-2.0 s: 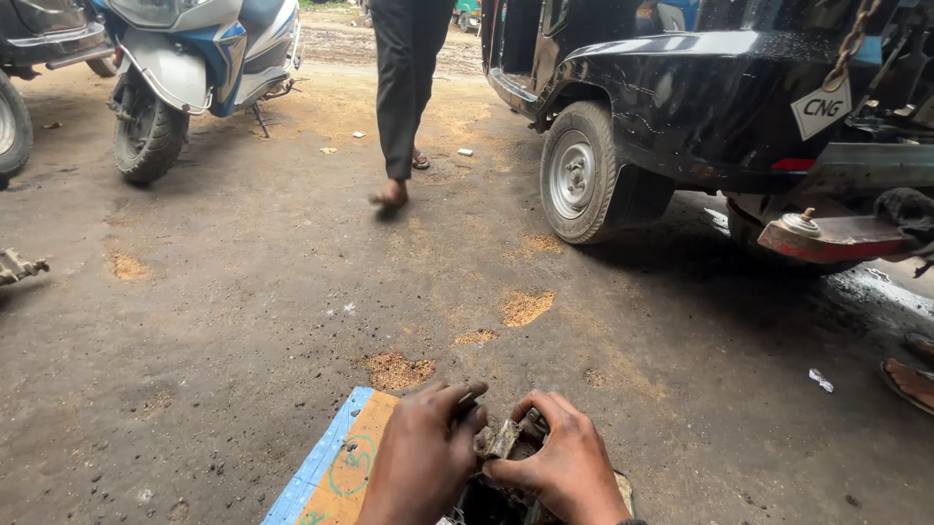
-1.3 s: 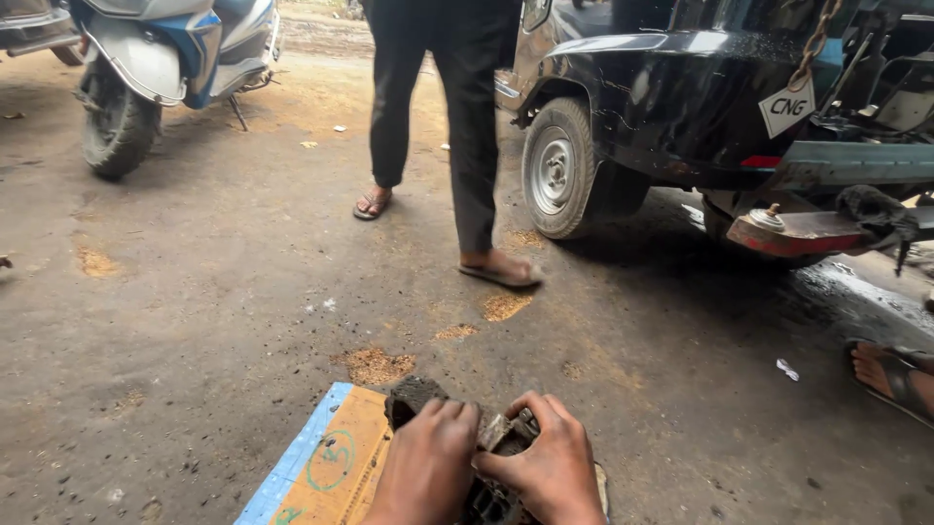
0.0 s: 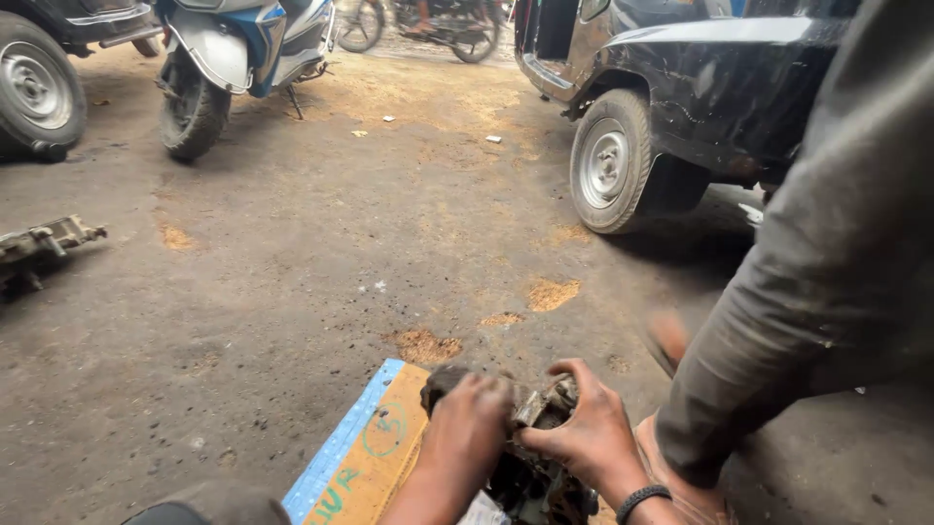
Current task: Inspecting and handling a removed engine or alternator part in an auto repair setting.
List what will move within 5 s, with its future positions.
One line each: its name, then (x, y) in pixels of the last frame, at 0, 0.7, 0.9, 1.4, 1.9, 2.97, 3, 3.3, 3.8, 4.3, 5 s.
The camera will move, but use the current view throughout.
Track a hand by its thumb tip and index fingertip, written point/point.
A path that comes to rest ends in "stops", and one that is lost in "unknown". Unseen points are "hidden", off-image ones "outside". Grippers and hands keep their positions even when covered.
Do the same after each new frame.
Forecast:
greasy black engine casing: (525, 464) (483, 450) (482, 448) (463, 454) (434, 452) (444, 477) (444, 480) (435, 428) (438, 455) (443, 462) (457, 456)
left hand: (494, 407)/(501, 402) (450, 444)/(462, 429) (446, 447)/(459, 427) (435, 416)/(441, 403) (390, 411)/(388, 409) (433, 390)/(426, 395) (434, 389)/(427, 395) (374, 459)/(367, 449) (403, 407)/(398, 404) (426, 406)/(425, 386) (428, 404)/(424, 384)
right hand: (521, 432)/(553, 367) (472, 427)/(490, 367) (479, 427)/(491, 372) (450, 423)/(466, 363) (428, 446)/(440, 373) (427, 430)/(434, 376) (427, 430)/(434, 373) (435, 434)/(449, 369) (429, 444)/(438, 362) (428, 441)/(423, 360) (435, 433)/(420, 375)

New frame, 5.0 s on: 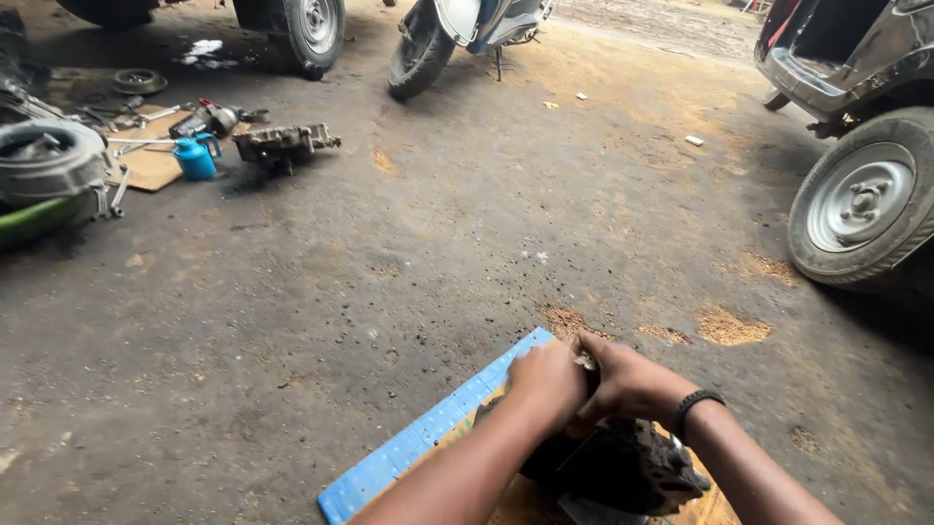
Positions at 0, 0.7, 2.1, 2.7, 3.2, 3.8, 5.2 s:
greasy black engine casing: (595, 459) (587, 443) (582, 436) (588, 444) (588, 445) (577, 445) (567, 450)
flat metal scraper blade: hidden (517, 409) hidden hidden hidden (542, 425) (513, 432)
left hand: (575, 394)/(574, 373) (522, 414)/(516, 408) (478, 351)/(507, 376) (479, 361)/(517, 388) (494, 357)/(530, 390) (458, 347)/(493, 374) (428, 364)/(465, 392)
right hand: (579, 426)/(573, 362) (603, 430)/(576, 351) (559, 360)/(564, 387) (571, 358)/(568, 385) (561, 354)/(564, 382) stops

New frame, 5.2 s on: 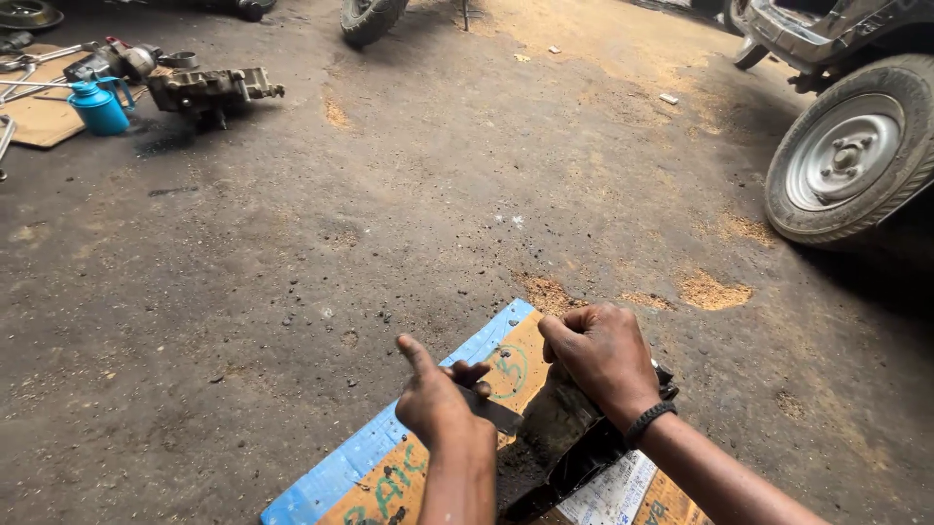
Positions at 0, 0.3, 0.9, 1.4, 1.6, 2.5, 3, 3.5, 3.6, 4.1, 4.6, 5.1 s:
flat metal scraper blade: (499, 416) (520, 401) hidden hidden hidden (532, 394) (531, 405) hidden hidden hidden (533, 398) hidden
left hand: (396, 339)/(441, 372) (421, 317)/(468, 364) (476, 298)/(501, 346) (490, 303)/(515, 337) (494, 310)/(515, 343) (441, 313)/(480, 353) (452, 322)/(486, 347) (462, 315)/(495, 356) (467, 312)/(502, 354) (465, 316)/(500, 355) (442, 320)/(478, 353) (487, 314)/(514, 355)

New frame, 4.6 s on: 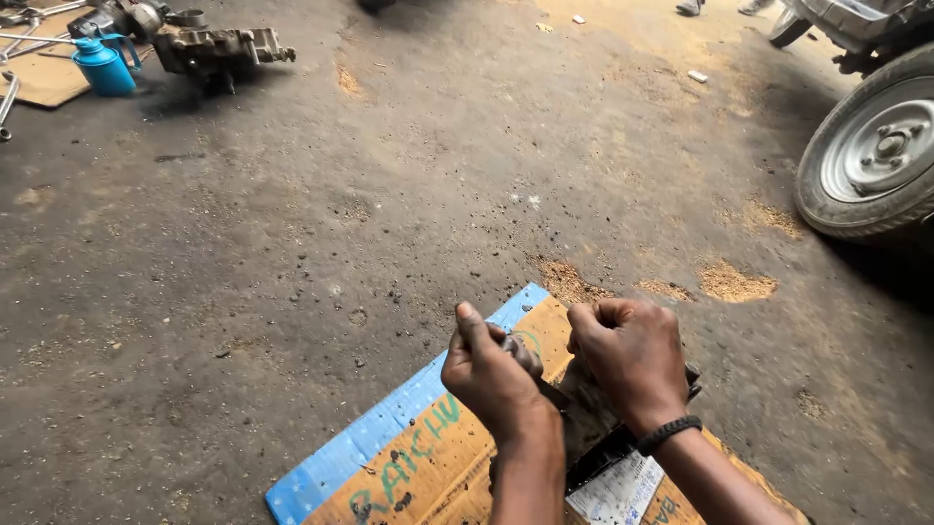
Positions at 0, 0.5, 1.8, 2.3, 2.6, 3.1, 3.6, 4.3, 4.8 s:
flat metal scraper blade: (552, 394) hidden hidden (545, 399) (548, 400) (553, 402) (537, 463) (534, 429) (534, 431)
left hand: (456, 305)/(495, 342) (506, 302)/(533, 347) (501, 311)/(514, 340) (462, 318)/(483, 346) (496, 305)/(515, 331) (525, 325)/(528, 334) (511, 477)/(506, 446) (491, 420)/(496, 415) (502, 444)/(507, 437)
right hand: (580, 308)/(576, 337) (577, 307)/(576, 336) (572, 297)/(568, 322) (572, 296)/(569, 326) (569, 296)/(569, 331) (570, 299)/(567, 316) (575, 305)/(574, 333) (583, 305)/(576, 339) (581, 307)/(577, 343)

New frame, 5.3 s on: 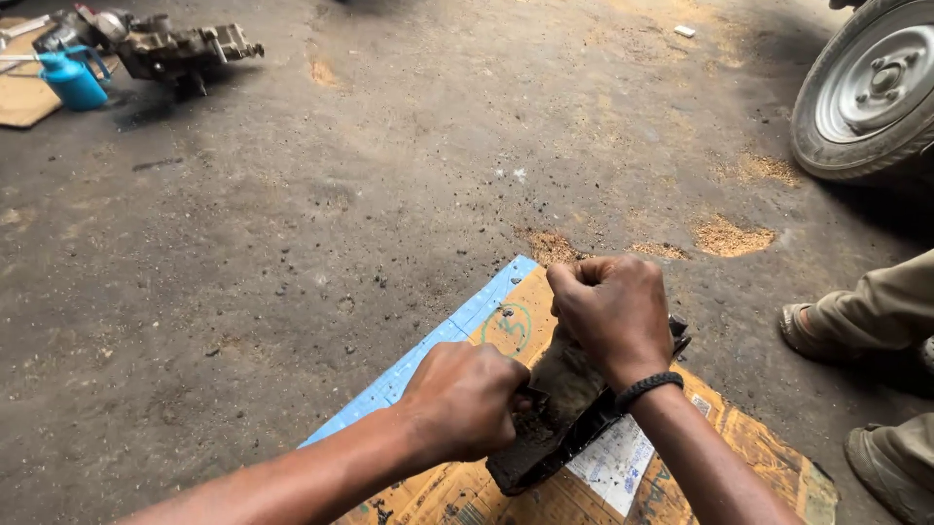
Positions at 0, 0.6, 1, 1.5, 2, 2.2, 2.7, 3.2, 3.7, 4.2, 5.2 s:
greasy black engine casing: (569, 394) (573, 398) (577, 398) (587, 400) (589, 397) (593, 399) (592, 392) (590, 392) (586, 399) (612, 391) (645, 384)
flat metal scraper blade: (528, 395) hidden hidden hidden hidden hidden hidden hidden hidden (580, 394) hidden
left hand: (510, 408)/(509, 406) (535, 422)/(517, 419) (515, 425)/(512, 409) (555, 433)/(518, 432) (532, 446)/(524, 434) (546, 420)/(529, 421) (543, 418)/(522, 423) (544, 436)/(523, 442) (517, 428)/(521, 415) (573, 410)/(546, 404) (626, 436)/(611, 422)
right hand: (559, 267)/(558, 299) (561, 267)/(560, 295) (565, 268)/(563, 301) (566, 272)/(563, 301) (570, 276)/(563, 301) (569, 273)/(564, 299) (571, 271)/(568, 297) (572, 269)/(570, 308) (565, 277)/(571, 308) (584, 268)/(587, 304) (595, 264)/(612, 288)

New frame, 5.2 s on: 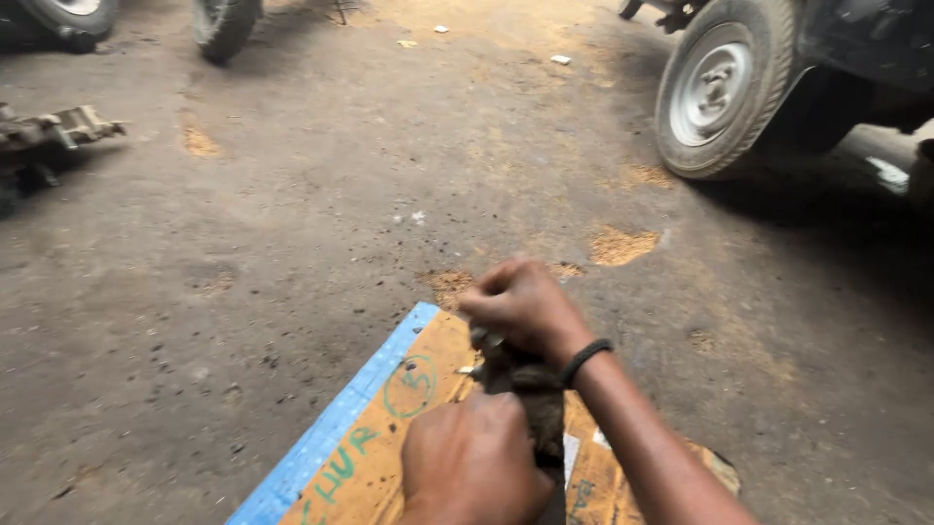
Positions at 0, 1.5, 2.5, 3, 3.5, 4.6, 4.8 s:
greasy black engine casing: (533, 408) (489, 444) (555, 399) (563, 359) (557, 367) stops
left hand: (512, 468)/(500, 456) outside (533, 414)/(533, 382) (525, 386)/(526, 338) (510, 361)/(501, 354) (516, 356)/(514, 337) (514, 381)/(515, 362)
right hand: (471, 300)/(493, 320) (454, 338)/(473, 360) (501, 313)/(514, 299) (500, 295)/(512, 290) (499, 304)/(505, 290) (500, 292)/(508, 281) (503, 287)/(512, 280)

